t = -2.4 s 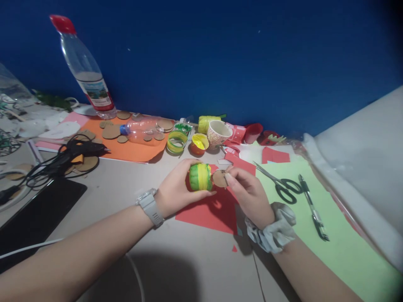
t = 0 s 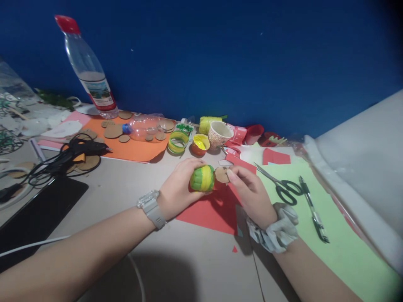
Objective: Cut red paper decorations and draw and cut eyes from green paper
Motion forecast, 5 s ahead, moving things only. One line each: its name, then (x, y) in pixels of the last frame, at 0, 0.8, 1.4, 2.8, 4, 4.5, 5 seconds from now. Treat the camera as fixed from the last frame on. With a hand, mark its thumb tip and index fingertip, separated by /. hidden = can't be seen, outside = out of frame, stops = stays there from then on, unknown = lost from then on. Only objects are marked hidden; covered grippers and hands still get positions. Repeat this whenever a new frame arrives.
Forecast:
green and yellow plastic cup: (203, 179) (203, 179) (203, 179) (208, 187) (207, 188) (208, 190) (208, 191)
right hand: (229, 171)/(231, 184) (228, 171)/(228, 182) (226, 172)/(229, 184) (232, 172)/(239, 184) (232, 174)/(237, 185) stops

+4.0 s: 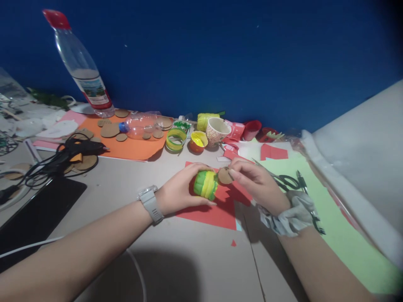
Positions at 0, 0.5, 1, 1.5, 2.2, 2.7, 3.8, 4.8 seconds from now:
green and yellow plastic cup: (205, 185) (206, 186) (206, 188) (206, 189) (206, 189) (207, 189) (192, 169) (214, 197)
small cardboard disc: (225, 175) (225, 174) (224, 175) (220, 181) (224, 184) (225, 173) (258, 156) (256, 157)
left hand: (217, 208)/(216, 170) (217, 209)/(215, 171) (217, 211)/(214, 174) (217, 211)/(214, 174) (217, 212)/(214, 175) (218, 214)/(215, 175) (176, 150)/(208, 170) (213, 193)/(223, 195)
right hand: (229, 169)/(235, 180) (229, 171)/(236, 182) (229, 171)/(236, 182) (225, 176)/(234, 187) (227, 180)/(235, 190) (230, 169)/(235, 180) (283, 154)/(273, 158) (228, 178)/(227, 183)

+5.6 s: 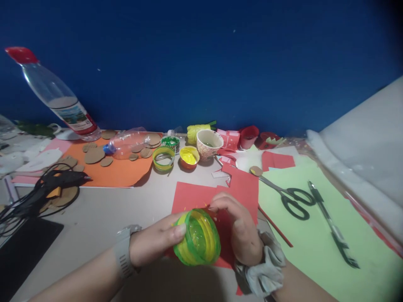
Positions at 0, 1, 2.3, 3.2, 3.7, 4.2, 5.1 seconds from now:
green and yellow plastic cup: (197, 237) (194, 221) (190, 212) (184, 200) (197, 193) (197, 179) (162, 188)
red zigzag paper strip: hidden (193, 193) (168, 201) (186, 203) (198, 190) (198, 173) (158, 192)
left hand: (191, 223)/(220, 222) (175, 208)/(208, 211) (189, 228)/(201, 201) (196, 213)/(181, 185) (201, 220)/(185, 182) outside/(206, 267) outside/(206, 267)
right hand: (236, 221)/(212, 216) (197, 245)/(190, 197) (206, 200)/(193, 201) (187, 218)/(189, 189) (200, 202)/(201, 183) (200, 188)/(199, 173) (207, 197)/(200, 174)

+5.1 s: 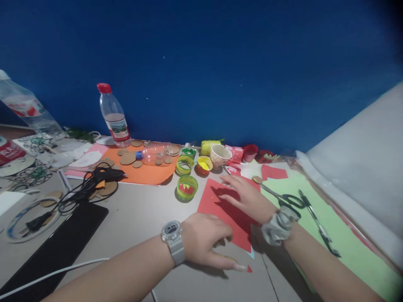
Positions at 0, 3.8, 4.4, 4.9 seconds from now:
red paper offcut: (251, 183) (260, 195) (226, 205) (226, 205)
red paintbrush: hidden (262, 191) (284, 205) (284, 205)
right hand: (223, 194)/(218, 177) (273, 200)/(266, 200) (293, 191)/(284, 195) (300, 201)/(296, 197)

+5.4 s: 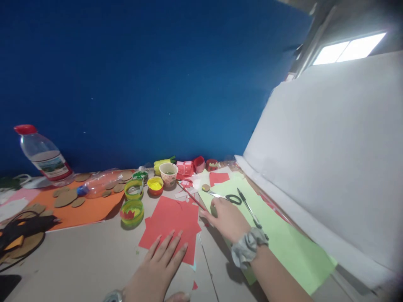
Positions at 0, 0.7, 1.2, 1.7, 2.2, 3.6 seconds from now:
red paintbrush: (194, 199) (199, 197) (201, 187) (181, 168) (166, 152) (173, 150)
black pen: (251, 211) (251, 211) (251, 211) (251, 211) (251, 211) (208, 224)
left hand: (188, 297)/(189, 247) (188, 292)/(188, 248) (191, 290)/(189, 246) (192, 293)/(189, 247) (192, 290)/(189, 247) (191, 297)/(193, 252)
right hand: (207, 209)/(214, 211) (216, 208)/(216, 213) (215, 197)/(216, 203) (198, 168)/(198, 168) (171, 125)/(163, 125) (195, 217)/(196, 216)

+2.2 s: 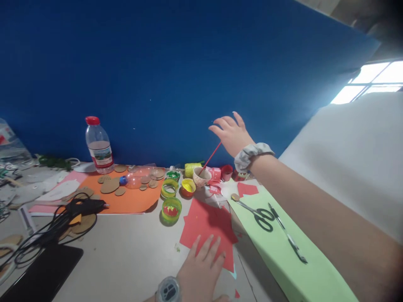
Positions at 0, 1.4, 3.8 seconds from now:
black pen: (287, 233) (252, 232) hidden
light green paper sheet: (286, 252) (286, 252) (314, 291)
left hand: (235, 298)/(224, 254) outside/(231, 260) outside/(253, 283)
right hand: (222, 132)/(210, 131) (235, 225)/(235, 224) unknown

